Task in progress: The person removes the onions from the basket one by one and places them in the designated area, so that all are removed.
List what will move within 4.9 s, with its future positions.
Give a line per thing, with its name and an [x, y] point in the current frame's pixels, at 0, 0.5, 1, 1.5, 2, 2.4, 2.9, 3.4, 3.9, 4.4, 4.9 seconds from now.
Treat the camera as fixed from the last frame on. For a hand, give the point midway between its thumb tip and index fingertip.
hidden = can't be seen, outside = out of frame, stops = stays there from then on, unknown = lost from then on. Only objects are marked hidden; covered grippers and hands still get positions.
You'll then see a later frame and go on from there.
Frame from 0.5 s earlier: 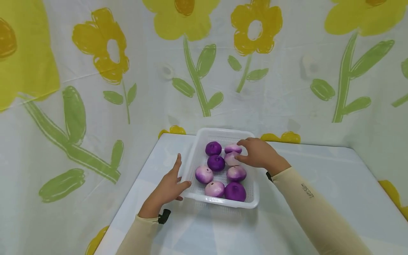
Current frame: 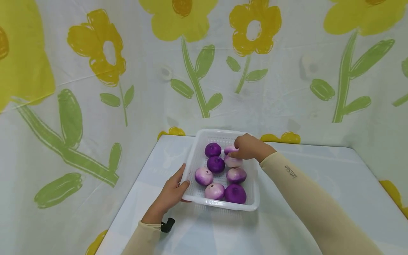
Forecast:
light purple onion: [233, 161] [232, 161] [230, 160] [228, 162] [226, 163] [224, 164] [224, 164] [225, 163] [228, 159] [237, 152] [253, 146]
right hand: [234, 156] [229, 157] [228, 163] [225, 165] [222, 164] [222, 165] [222, 165] [223, 164] [226, 159] [236, 151] [255, 145]

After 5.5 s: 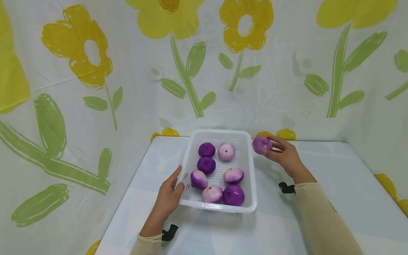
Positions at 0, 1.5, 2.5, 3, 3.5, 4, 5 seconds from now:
light purple onion: [261, 145] [257, 154] stops
right hand: [265, 144] [258, 153] [258, 153] [258, 153] [261, 153] [264, 148] [212, 149]

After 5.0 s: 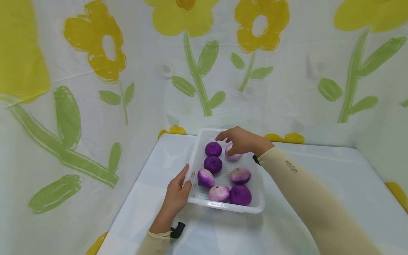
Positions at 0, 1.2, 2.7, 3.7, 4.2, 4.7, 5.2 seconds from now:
dark purple onion: [212, 165] [209, 163] [209, 161] [218, 148] [247, 138] [278, 148] [288, 158]
right hand: [220, 148] [208, 165] [207, 163] [216, 148] [246, 138] [279, 147] [290, 157]

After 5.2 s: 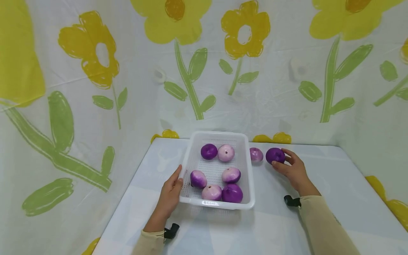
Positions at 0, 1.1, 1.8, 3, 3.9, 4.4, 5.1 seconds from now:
right hand: [277, 156] [274, 157] [275, 158] [275, 158] [278, 155] [276, 149] [225, 145]

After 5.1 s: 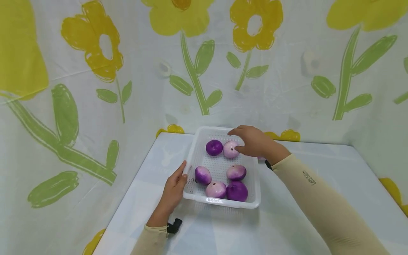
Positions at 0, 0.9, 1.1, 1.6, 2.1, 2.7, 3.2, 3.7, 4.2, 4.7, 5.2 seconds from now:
purple and white onion: [203, 176] [203, 176] [203, 176] [204, 176] [205, 174] [207, 171] [210, 168] [211, 168] [217, 159] [238, 150] [268, 148]
right hand: [231, 143] [199, 179] [199, 180] [199, 179] [200, 179] [201, 176] [206, 173] [210, 173] [214, 161] [237, 149] [269, 147]

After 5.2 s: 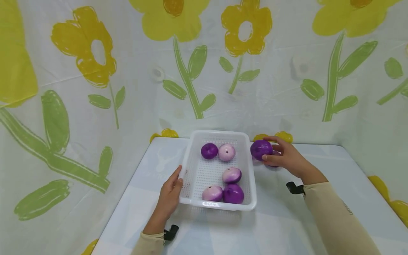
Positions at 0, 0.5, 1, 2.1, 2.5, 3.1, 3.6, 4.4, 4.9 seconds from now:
purple and white onion: [261, 150] [287, 158] [294, 159] [298, 162] [295, 162] stops
right hand: [263, 148] [288, 156] [298, 159] [300, 160] [298, 161] stops

